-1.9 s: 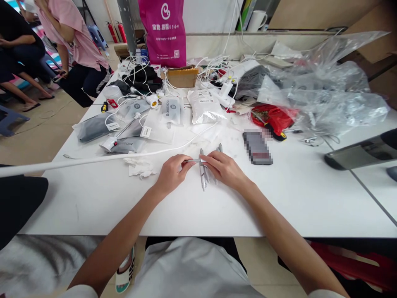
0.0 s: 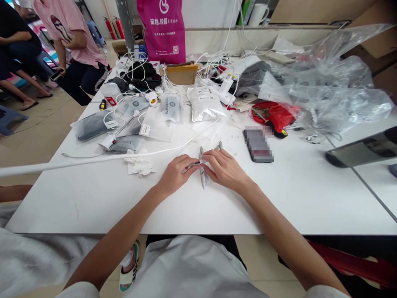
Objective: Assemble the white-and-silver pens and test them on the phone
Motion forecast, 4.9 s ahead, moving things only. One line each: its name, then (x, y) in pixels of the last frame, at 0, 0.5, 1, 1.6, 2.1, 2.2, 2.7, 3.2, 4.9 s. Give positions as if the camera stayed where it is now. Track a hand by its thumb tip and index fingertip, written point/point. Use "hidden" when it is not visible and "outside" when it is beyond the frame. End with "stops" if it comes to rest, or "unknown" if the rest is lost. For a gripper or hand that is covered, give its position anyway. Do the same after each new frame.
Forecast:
white-and-silver pen: (198, 163) (207, 160) (211, 157) (215, 155) (213, 158) (213, 158) (238, 145) (224, 151) (221, 155)
left hand: (200, 167)/(200, 163) (203, 168)/(204, 168) (204, 168)/(207, 169) (204, 167)/(209, 164) (206, 169)/(207, 168) (206, 170)/(208, 171) (205, 168)/(206, 172) (203, 166)/(201, 169) (201, 164)/(203, 167)
right hand: (206, 164)/(200, 161) (209, 164)/(215, 146) (213, 159)/(217, 144) (217, 155)/(222, 142) (217, 161)/(218, 140) (217, 161)/(219, 140) (239, 142)/(238, 129) (221, 149)/(220, 150) unknown

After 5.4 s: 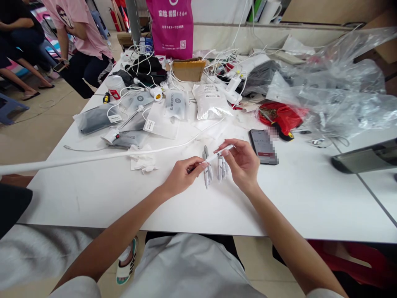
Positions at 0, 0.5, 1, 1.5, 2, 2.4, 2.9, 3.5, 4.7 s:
white-and-silver pen: (213, 156) (207, 159) (203, 159) (203, 163) (204, 163) (203, 156) (205, 155) (209, 154) (259, 145)
left hand: (209, 166)/(208, 169) (201, 166)/(212, 158) (200, 163)/(202, 157) (200, 166)/(203, 162) (202, 167)/(203, 162) (197, 156)/(197, 155) (197, 154)/(196, 152) (197, 153)/(195, 151) (202, 158)/(201, 160)
right hand: (224, 152)/(225, 142) (212, 161)/(209, 154) (211, 163)/(206, 159) (208, 165)/(207, 165) (208, 165)/(207, 166) (212, 161)/(211, 160) (215, 158)/(212, 159) (214, 159)/(214, 154) (289, 128)/(273, 148)

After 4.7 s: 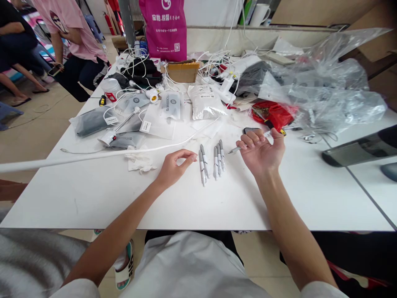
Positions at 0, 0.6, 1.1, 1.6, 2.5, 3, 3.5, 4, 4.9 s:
white-and-silver pen: (251, 142) (252, 142) (253, 136) (223, 154) hidden hidden hidden hidden hidden
white-and-silver pen: (202, 168) (202, 168) (196, 167) (191, 160) (192, 155) (201, 153) (199, 153) (198, 155) (198, 157)
left hand: (197, 156)/(197, 158) (200, 164)/(202, 163) (203, 171)/(201, 172) (191, 163)/(192, 159) (196, 156)/(192, 152) (189, 152)/(188, 161) (192, 154)/(190, 157) (196, 159)/(195, 154) (196, 161)/(195, 161)
right hand: (278, 125)/(264, 144) (279, 126)/(265, 145) (259, 133)/(252, 133) (223, 168)/(222, 158) (203, 159)/(196, 153) (208, 157)/(203, 155) stops

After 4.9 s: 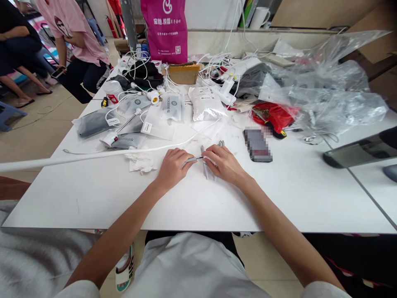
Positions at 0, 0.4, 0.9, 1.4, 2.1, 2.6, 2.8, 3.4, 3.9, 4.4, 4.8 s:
white-and-silver pen: (198, 158) (200, 153) (200, 155) (206, 156) (211, 155) (213, 154) (213, 154) (209, 156) (215, 151) (203, 158) (210, 154)
left hand: (197, 161)/(195, 162) (190, 156)/(195, 148) (192, 158)/(195, 154) (196, 161)/(200, 161) (205, 165)/(207, 168) (205, 166)/(209, 163) (205, 165)/(208, 165) (204, 164)/(202, 164) stops
right hand: (206, 160)/(201, 156) (211, 154)/(207, 153) (211, 154)/(206, 153) (210, 160)/(212, 141) (217, 156)/(222, 142) (221, 153)/(225, 137) (219, 155)/(222, 138) (215, 154)/(210, 149) (227, 143)/(225, 143) (208, 159)/(202, 154) (225, 144)/(223, 139)

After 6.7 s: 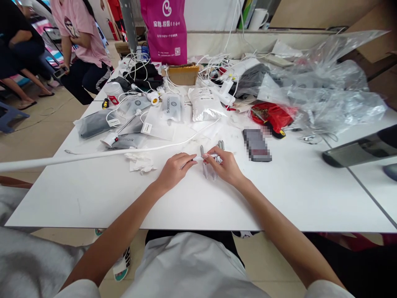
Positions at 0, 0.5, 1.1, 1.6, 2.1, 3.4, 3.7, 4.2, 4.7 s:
white-and-silver pen: (202, 159) (197, 159) (197, 157) (196, 155) (197, 156) (198, 152) (198, 151) (200, 152) (204, 152)
left hand: (197, 163)/(199, 156) (195, 162)/(197, 157) (191, 156)/(193, 156) (190, 155)/(193, 154) (191, 157)/(193, 155) (190, 151)/(187, 149) (188, 149)/(186, 148) (188, 153)/(189, 151) (192, 156)/(191, 154)
right hand: (203, 156)/(205, 159) (203, 159)/(202, 160) (203, 158)/(202, 158) (203, 158)/(200, 156) (202, 159)/(201, 156) (206, 156)/(203, 155) (208, 155)/(205, 154) (209, 150)/(209, 157) (213, 148)/(213, 151)

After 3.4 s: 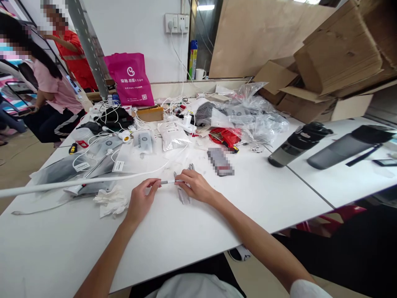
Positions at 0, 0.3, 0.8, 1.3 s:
right hand: (178, 184)/(175, 183) (178, 182)/(177, 182) (177, 178)/(181, 184) (180, 175)/(183, 178)

